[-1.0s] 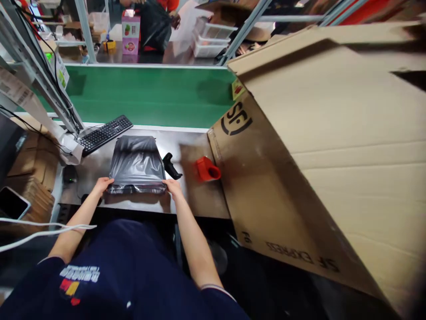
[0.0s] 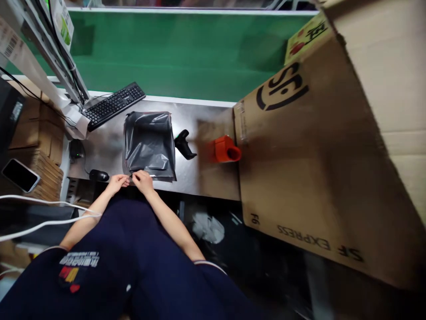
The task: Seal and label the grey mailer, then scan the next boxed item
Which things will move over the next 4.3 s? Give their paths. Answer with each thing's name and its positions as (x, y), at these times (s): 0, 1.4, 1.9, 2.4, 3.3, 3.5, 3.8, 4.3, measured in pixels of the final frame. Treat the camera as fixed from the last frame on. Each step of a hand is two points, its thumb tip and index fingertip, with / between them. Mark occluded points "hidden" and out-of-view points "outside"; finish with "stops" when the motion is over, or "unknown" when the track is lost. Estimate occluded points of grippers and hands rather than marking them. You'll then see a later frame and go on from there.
grey plastic mailer: (150, 146) (158, 144) (155, 147) (152, 147) (153, 167) (154, 160) (155, 152) (157, 165)
left hand: (130, 178)/(128, 179) (135, 183)/(131, 184) (124, 184)/(119, 184) (116, 176)/(116, 170) (122, 189)/(131, 184) (125, 170)/(126, 175) (121, 155)/(123, 159) (127, 168)/(126, 176)
right hand: (135, 175)/(135, 178) (139, 179)/(139, 181) (235, 231)/(230, 233) (225, 233)/(225, 238) (178, 189)/(172, 187) (178, 171)/(175, 177) (184, 157)/(179, 163) (183, 165)/(180, 173)

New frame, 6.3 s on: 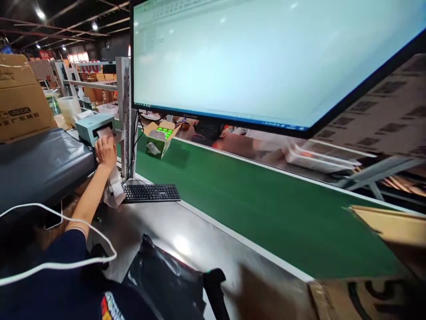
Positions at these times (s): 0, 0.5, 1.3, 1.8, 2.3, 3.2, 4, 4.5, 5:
grey plastic mailer: (165, 284) (165, 284) (165, 284) (165, 284) (165, 284) (165, 284) (165, 284) (167, 276) outside
white shipping label: (104, 133) (106, 130) (111, 137) (108, 141) (152, 244) (155, 296) (158, 289) (162, 282) (171, 314)
left hand: (114, 146)/(115, 140) (102, 128)/(104, 127) (134, 200)/(131, 198) (117, 153)/(121, 149) (140, 239)/(143, 235) (144, 283)/(141, 288) (151, 301)/(160, 285) (141, 306)/(154, 299) unknown

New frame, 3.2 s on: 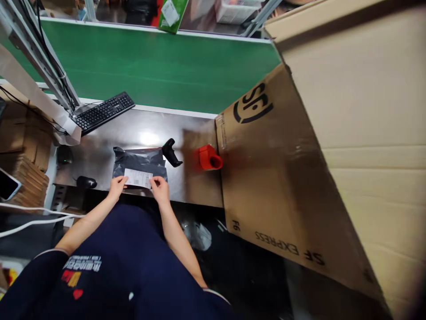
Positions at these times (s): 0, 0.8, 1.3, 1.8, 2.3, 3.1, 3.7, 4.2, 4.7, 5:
grey plastic mailer: (140, 169) (140, 169) (142, 163) (159, 198) hidden hidden hidden hidden hidden hidden
white shipping label: (138, 179) (141, 174) (142, 169) (151, 179) hidden hidden hidden hidden hidden hidden
left hand: (130, 177)/(130, 181) (139, 183)/(141, 172) (134, 189)/(140, 181) unknown
right hand: (150, 179)/(150, 182) (143, 179)/(145, 168) (156, 164)/(170, 160) (184, 189)/(174, 193) unknown

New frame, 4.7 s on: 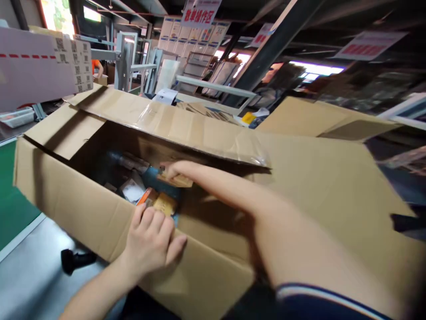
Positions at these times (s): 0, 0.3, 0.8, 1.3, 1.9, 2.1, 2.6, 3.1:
small brown boxed item: (194, 176) (188, 167) outside outside outside outside outside outside
left hand: (181, 233)/(172, 224) (185, 213)/(181, 194) outside unknown

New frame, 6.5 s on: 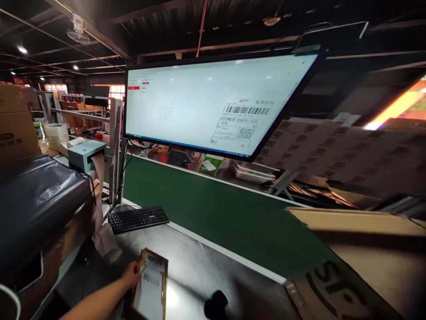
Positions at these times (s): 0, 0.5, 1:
small brown boxed item: (151, 285) (155, 279) (156, 247)
black barcode scanner: (216, 306) (223, 319) (189, 296)
left hand: (145, 274)/(138, 270) (151, 267)/(140, 270) (148, 239)/(146, 244)

